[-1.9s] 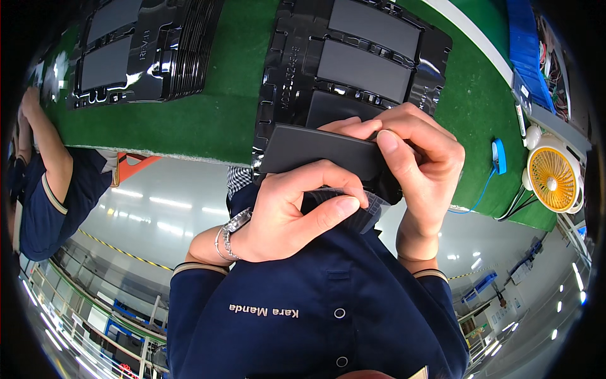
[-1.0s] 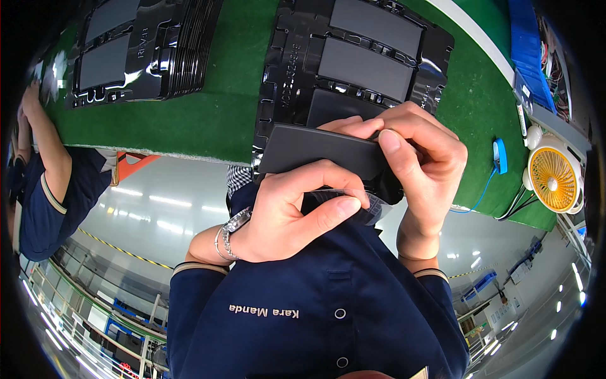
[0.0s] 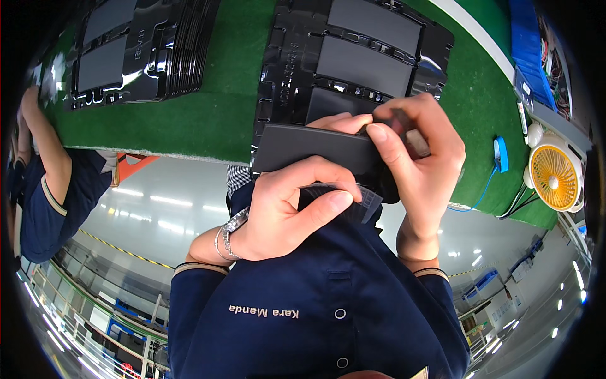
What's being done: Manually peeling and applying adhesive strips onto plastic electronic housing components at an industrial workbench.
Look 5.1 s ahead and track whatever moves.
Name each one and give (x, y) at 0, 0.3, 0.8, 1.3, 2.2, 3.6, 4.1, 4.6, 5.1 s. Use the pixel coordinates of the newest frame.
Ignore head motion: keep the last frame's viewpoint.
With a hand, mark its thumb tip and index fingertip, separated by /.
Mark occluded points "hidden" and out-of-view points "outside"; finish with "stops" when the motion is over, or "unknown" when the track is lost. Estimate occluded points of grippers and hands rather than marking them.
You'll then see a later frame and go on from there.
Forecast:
dark gray rectangular panel: (315, 153) (340, 139) (346, 175) (350, 175) (357, 174) stops
dark gray rectangular panel: (341, 103) (341, 103) (341, 103) (341, 103) (364, 121) (326, 154) stops
clear sheet of adhesive strips: (348, 204) (327, 190) (325, 174) (333, 169) hidden (350, 227) stops
small metal tweezers: (409, 137) (406, 154) (405, 176) hidden hidden hidden hidden hidden hidden
left hand: (349, 198)/(353, 194) (316, 174)/(323, 169) (321, 162)/(324, 151) (343, 167)/(338, 161) (338, 133)/(341, 129) (346, 211)/(356, 204) (350, 211)/(359, 206) (349, 206)/(353, 201) (350, 210)/(353, 205)
right hand: (373, 122)/(386, 113) (382, 153)/(387, 143) (380, 169)/(391, 158) (359, 169)/(367, 163) (404, 135)/(407, 143) (389, 140)/(383, 137) (386, 140)/(382, 142) stops

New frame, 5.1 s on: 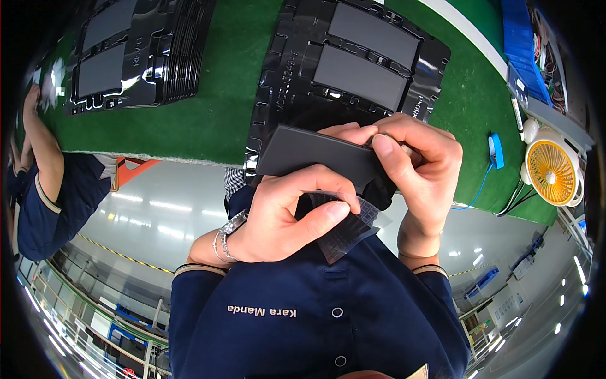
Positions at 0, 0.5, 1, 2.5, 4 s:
dark gray rectangular panel: (318, 158) (342, 124) (349, 148) stops
dark gray rectangular panel: (361, 76) (361, 76) (361, 76) (374, 103) (333, 154)
clear sheet of adhesive strips: (341, 227) (319, 196) (331, 161) hidden (364, 209)
left hand: (342, 208)/(346, 203) (312, 158)/(320, 153) (326, 146)/(331, 139) (349, 110)/(351, 104) (359, 202)/(365, 197)
right hand: (375, 139)/(373, 142) (384, 140)/(389, 128) (396, 140)/(404, 138) (397, 100)/(399, 102) (384, 136)/(383, 136)

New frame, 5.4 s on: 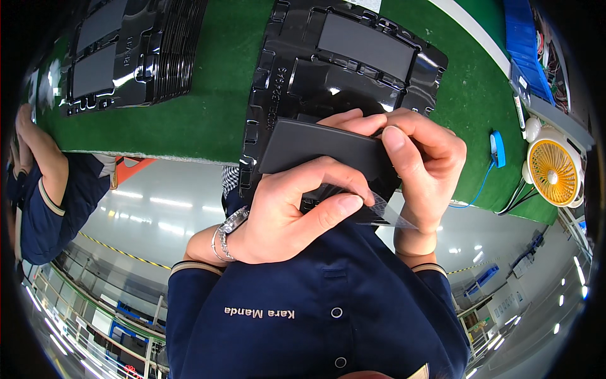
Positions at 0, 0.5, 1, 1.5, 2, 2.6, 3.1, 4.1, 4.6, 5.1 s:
dark gray rectangular panel: (327, 153) (326, 155) (327, 155) (317, 139) (345, 100) (348, 89) stops
dark gray rectangular panel: (366, 46) (366, 46) (366, 46) (366, 46) (366, 46) (366, 46) (366, 46) (366, 46) (366, 46) (403, 68)
clear sheet of adhesive strips: (369, 208) (369, 209) (362, 206) (354, 203) (297, 150) (325, 146) (333, 147) (351, 86) hidden hidden
small metal tweezers: hidden hidden hidden (408, 148) (409, 110) hidden hidden hidden hidden hidden
right hand: (384, 132)/(377, 131) (382, 133)/(378, 133) (382, 135)/(379, 132) (372, 139)/(382, 123) (385, 98)/(392, 90) (359, 147)/(369, 146) (359, 141)/(369, 143) (419, 93)/(415, 108) (438, 84)/(432, 90) (433, 72)/(431, 86)

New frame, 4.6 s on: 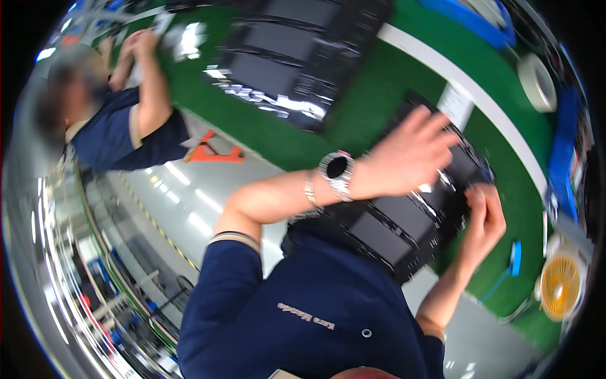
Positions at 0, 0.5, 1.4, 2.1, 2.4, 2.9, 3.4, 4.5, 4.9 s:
dark gray rectangular panel: (458, 166) (457, 174) (470, 173) (389, 174) (387, 175) (385, 176) (394, 181) (394, 178) (392, 189)
clear sheet of adhesive strips: hidden hidden (420, 229) (393, 242) (394, 242) (402, 237) (403, 240) (408, 230) (401, 231)
left hand: (431, 168)/(434, 158) (440, 175)/(436, 168) (412, 224)/(413, 221) (405, 222)/(412, 220) (403, 220)/(409, 220) (397, 215)/(404, 217) (402, 218)/(407, 221) (404, 212)/(407, 216) (395, 221)/(402, 220)
right hand: (477, 190)/(473, 194) (477, 181)/(474, 191) (498, 202)/(483, 214) (435, 201)/(432, 217) (429, 202)/(427, 215) (447, 197)/(440, 203) (454, 195)/(445, 201) (452, 192)/(445, 196) (439, 203)/(435, 200)

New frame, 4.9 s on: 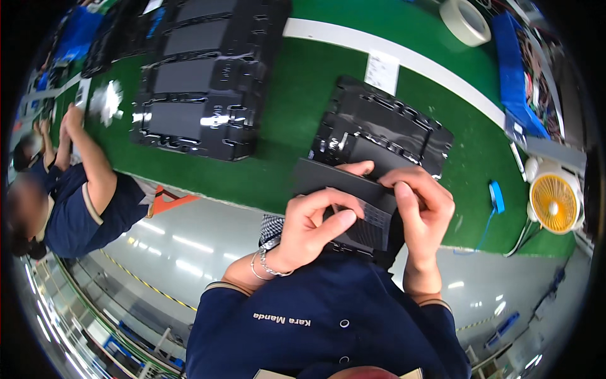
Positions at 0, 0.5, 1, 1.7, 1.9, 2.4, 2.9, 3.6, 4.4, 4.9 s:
dark gray rectangular panel: (341, 187) (334, 193) (335, 193) (338, 194) (338, 194) (366, 174) (390, 127) (200, 3) stops
clear sheet of adhesive strips: (365, 226) (371, 229) (374, 229) (375, 232) (375, 232) (352, 224) (314, 210) (324, 210) (136, 80) (159, 62)
black plastic tray: (369, 169) (369, 169) (369, 169) (369, 169) (369, 169) (369, 169) (369, 169) (375, 192) (182, 56) (193, 57)
left hand: (354, 217)/(362, 214) (358, 228)/(365, 225) (362, 229)/(367, 226) unknown
right hand: (396, 184)/(391, 181) (381, 188)/(378, 186) (378, 184)/(376, 185) (379, 182)/(379, 186) (376, 184)/(378, 186) (407, 173)/(409, 161) (422, 136)/(436, 131) (443, 132)/(447, 126) (450, 136)/(448, 130) (412, 148)/(410, 142)

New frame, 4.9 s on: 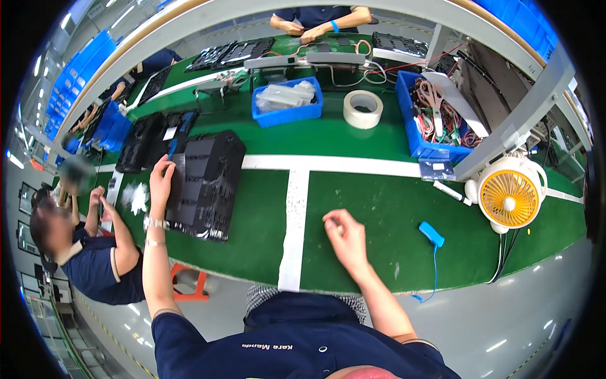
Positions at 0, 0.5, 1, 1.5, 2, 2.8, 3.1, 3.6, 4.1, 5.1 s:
dark gray rectangular panel: (186, 214) (186, 214) (186, 214) (186, 214) (198, 217) (199, 217) (224, 217) (268, 216) (268, 216) (275, 208)
dark gray rectangular panel: (190, 190) (190, 190) (190, 190) (190, 190) (212, 196) (214, 197) (245, 200) (298, 215) stops
dark gray rectangular panel: (194, 168) (194, 168) (194, 168) (194, 168) (227, 175) (228, 176) (266, 182) (327, 213) stops
dark gray rectangular panel: (198, 148) (198, 148) (198, 148) (198, 148) (240, 154) (233, 156) (272, 163) (337, 203) stops
clear sheet of adhesive strips: (176, 180) (323, 227) (393, 216) (459, 232) (459, 233) (449, 232) stops
black plastic tray: (196, 180) (196, 180) (196, 180) (203, 177) (228, 187) (230, 191) (265, 196) (312, 215) stops
stack of black plastic trays: (214, 189) (214, 189) (214, 189) (216, 184) (238, 196) (237, 199) (269, 204) (314, 223) stops
left hand: (170, 166)/(170, 162) (318, 198)/(321, 197) (264, 193)/(247, 172) (180, 179)/(169, 182) (202, 173)/(192, 167) (191, 238)/(191, 224) (210, 235)/(214, 219) (243, 215)/(244, 199) (264, 212)/(261, 188) (289, 221)/(277, 200)
right hand: (328, 222)/(328, 219) (321, 239)/(326, 223) (400, 224)/(402, 218) (462, 236)/(471, 235) (471, 236)/(481, 232) (297, 152)/(291, 159) (346, 175)/(339, 176) (410, 239)/(400, 229) (344, 232)/(337, 225) (299, 212)/(299, 215)

